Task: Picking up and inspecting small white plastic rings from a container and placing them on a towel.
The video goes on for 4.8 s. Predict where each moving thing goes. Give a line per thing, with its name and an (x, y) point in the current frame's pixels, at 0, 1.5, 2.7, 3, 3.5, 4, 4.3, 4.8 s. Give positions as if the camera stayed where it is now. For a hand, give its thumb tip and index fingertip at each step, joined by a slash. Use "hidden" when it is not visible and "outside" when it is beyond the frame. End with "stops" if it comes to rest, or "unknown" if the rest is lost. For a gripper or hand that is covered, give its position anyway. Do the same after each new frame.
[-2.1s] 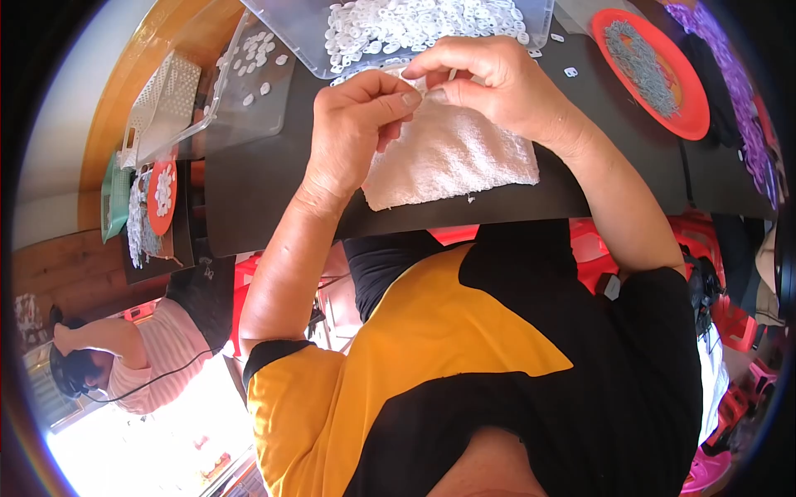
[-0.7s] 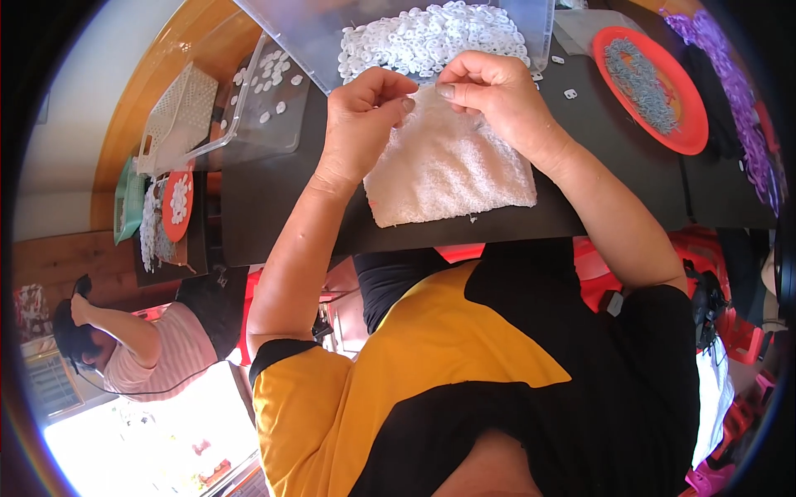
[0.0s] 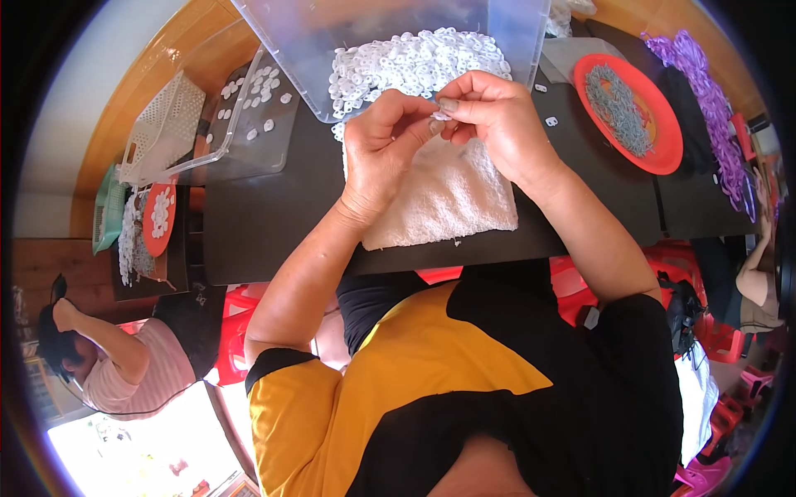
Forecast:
small white plastic ring: (440, 116) (431, 117) (420, 127) (421, 125) (421, 121) (423, 126) (421, 124) (431, 124)
left hand: (437, 124)/(436, 113) (431, 123)/(428, 119) (420, 126)/(416, 125) (419, 127)/(416, 123) (420, 124)/(419, 116) (424, 128)/(423, 123) (423, 125)/(420, 120) (433, 125)/(430, 124)
right hand: (450, 101)/(440, 100) (440, 111)/(436, 107) (430, 127)/(429, 130) (426, 127)/(424, 129) (441, 122)/(432, 115) (443, 127)/(434, 123) (445, 113)/(437, 106) (402, 71)/(396, 62)

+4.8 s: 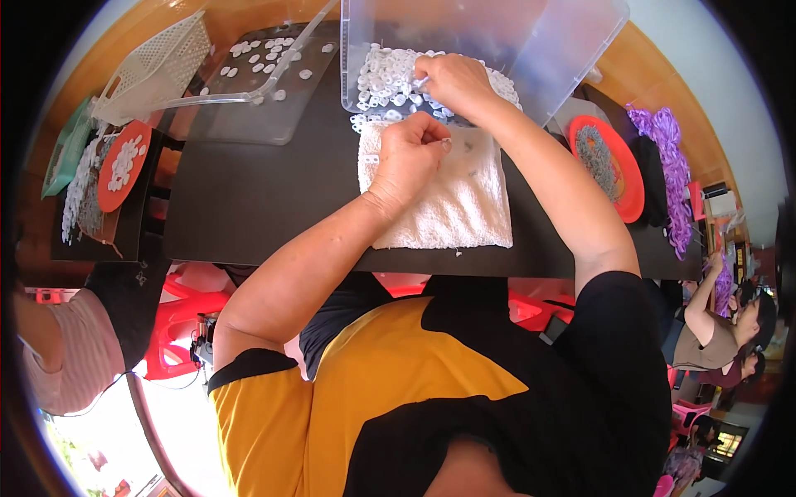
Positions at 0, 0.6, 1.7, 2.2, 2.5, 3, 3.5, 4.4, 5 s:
small white plastic ring: (446, 140) (445, 142) (432, 122) (423, 111) (433, 114) (439, 127) (435, 127) (442, 132) (453, 136)
small white plastic ring: hidden hidden (461, 145) hidden hidden hidden (462, 157) (465, 129) (458, 127)
thin metal pin: hidden (442, 64) (468, 116) (430, 106) (443, 112) hidden hidden hidden hidden
left hand: (448, 142)/(446, 140) (444, 145)/(442, 141) (435, 125)/(432, 121) (422, 112)/(421, 109) (425, 113)/(426, 110) (440, 131)/(438, 125) (437, 132)/(440, 128) (442, 137)/(438, 132) (452, 139)/(449, 127)
right hand: (424, 84)/(420, 75) (446, 67)/(438, 54) (485, 119)/(475, 116) (439, 119)/(434, 111) (449, 115)/(446, 106) (478, 149)/(468, 145) (472, 155)/(465, 149) (473, 128)/(463, 132) (469, 128)/(459, 135)

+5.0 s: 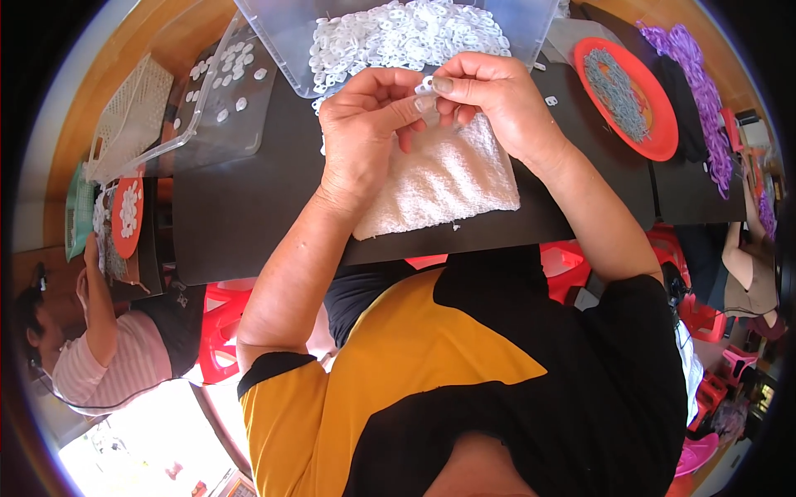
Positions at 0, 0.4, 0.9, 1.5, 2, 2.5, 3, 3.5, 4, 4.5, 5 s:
small white plastic ring: (423, 94) (427, 106) (432, 115) (415, 95) (169, 51) hidden hidden hidden hidden hidden hidden
small white plastic ring: (427, 83) (433, 97) (432, 113) (415, 94) (169, 51) hidden hidden hidden hidden hidden hidden
left hand: (422, 98)/(417, 86) (436, 117)/(429, 88) (443, 127)/(430, 102) (423, 100)/(413, 91) (125, 46)/(108, 48) (425, 105)/(421, 98) (434, 113)/(430, 104) (428, 113)/(424, 110) (413, 101)/(417, 103) (437, 106)/(438, 100) (418, 103)/(418, 96)
right hand: (439, 81)/(432, 91) (443, 89)/(440, 108) (438, 107)/(447, 125) (432, 84)/(427, 106) (453, 92)/(440, 91) (465, 119)/(464, 121) (446, 102)/(447, 105) (439, 101)/(442, 114) (441, 103)/(436, 97) (454, 75)/(451, 80) (454, 68)/(446, 80)

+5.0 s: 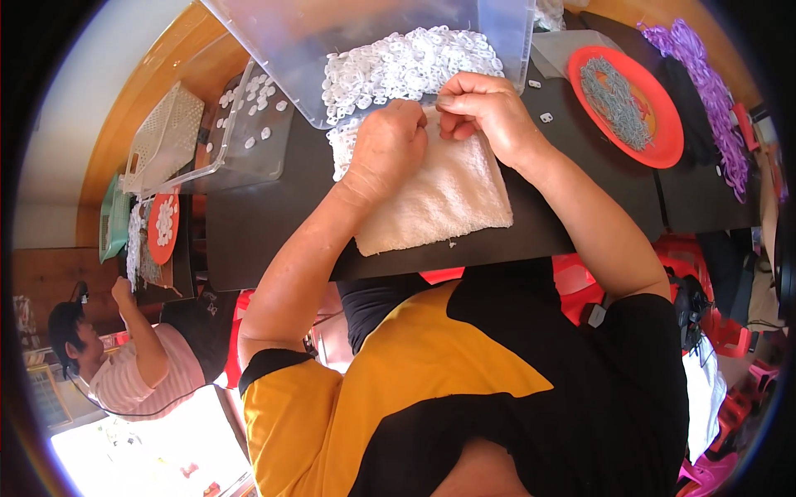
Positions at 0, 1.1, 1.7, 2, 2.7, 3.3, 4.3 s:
small white plastic ring: hidden (408, 95) (413, 107) (411, 107) (404, 110) (403, 113) (408, 123)
left hand: (419, 131)/(419, 124) (418, 105)/(401, 96) (407, 107)/(410, 111) (407, 112)/(412, 112) (402, 113)/(401, 108) (403, 116)/(403, 110) (408, 127)/(407, 130)
right hand: (445, 97)/(439, 108) (419, 88)/(419, 86) (419, 102)/(420, 104) (419, 105)/(416, 104) (425, 109)/(424, 107) (425, 117)/(416, 110) (427, 125)/(420, 123)

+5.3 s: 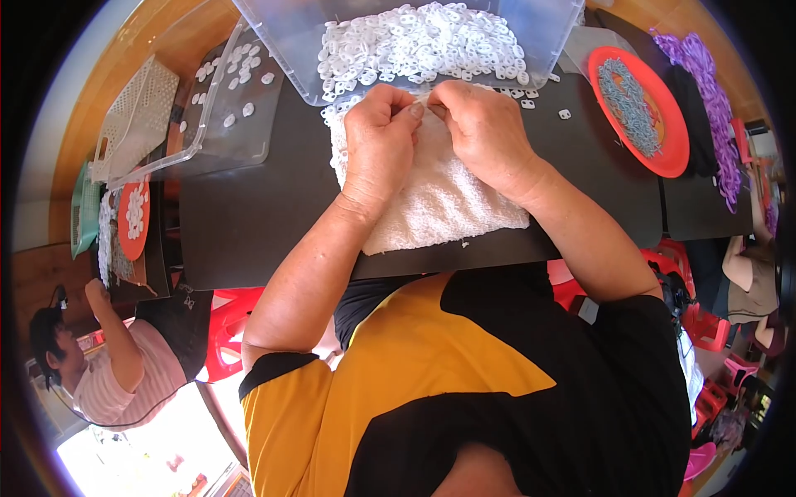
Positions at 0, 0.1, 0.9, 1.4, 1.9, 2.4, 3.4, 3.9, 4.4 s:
small white plastic ring: (420, 104) (421, 106) (426, 108) (414, 94) (400, 77) (407, 80) (430, 90) (430, 95) (431, 98)
left hand: (419, 106)/(418, 109) (421, 108)/(419, 112) (423, 110)/(420, 115) (435, 110)/(428, 106) (399, 81)/(396, 81) (401, 78)/(406, 81) (423, 90)/(423, 94) (427, 97)/(427, 101) (426, 100)/(426, 105)
right hand: (446, 111)/(440, 107) (447, 111)/(442, 107) (443, 116)/(443, 115) (390, 75)/(376, 72) (390, 69)/(399, 63) (472, 120)/(457, 118) (452, 96)/(450, 91) (450, 84)/(437, 79) (447, 89)/(436, 82)

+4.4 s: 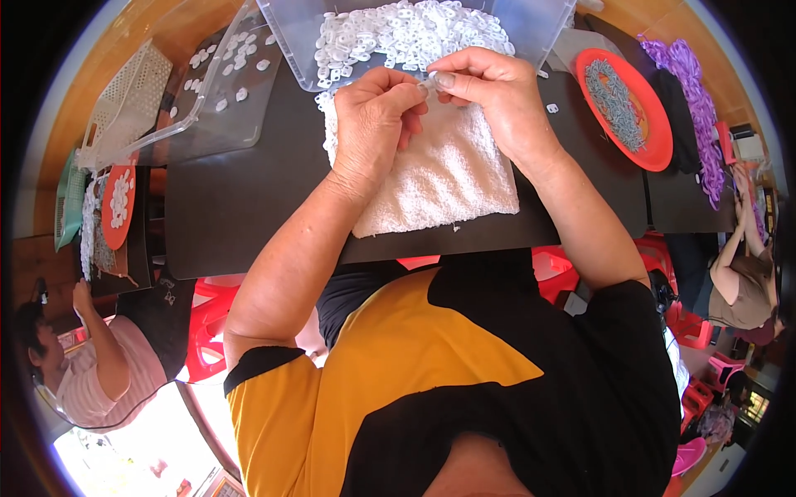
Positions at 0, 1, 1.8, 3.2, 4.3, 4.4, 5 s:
small white plastic ring: (425, 86) (428, 93) (436, 105) (437, 108) (444, 102) (446, 103) (153, 15)
small white plastic ring: (434, 77) (432, 83) (435, 95) (436, 101) (441, 97) (444, 97) (153, 15)
left hand: (421, 87)/(420, 93) (436, 94)/(426, 94) (451, 119)/(436, 89) (454, 122)/(429, 101) (451, 117)/(438, 93) (449, 117)/(438, 93) (164, 25)/(151, 18)
right hand: (442, 78)/(431, 71) (446, 80)/(434, 73) (445, 91)/(446, 105) (446, 93)/(445, 113) (454, 87)/(455, 108) (454, 87)/(454, 108) (433, 98)/(436, 107)

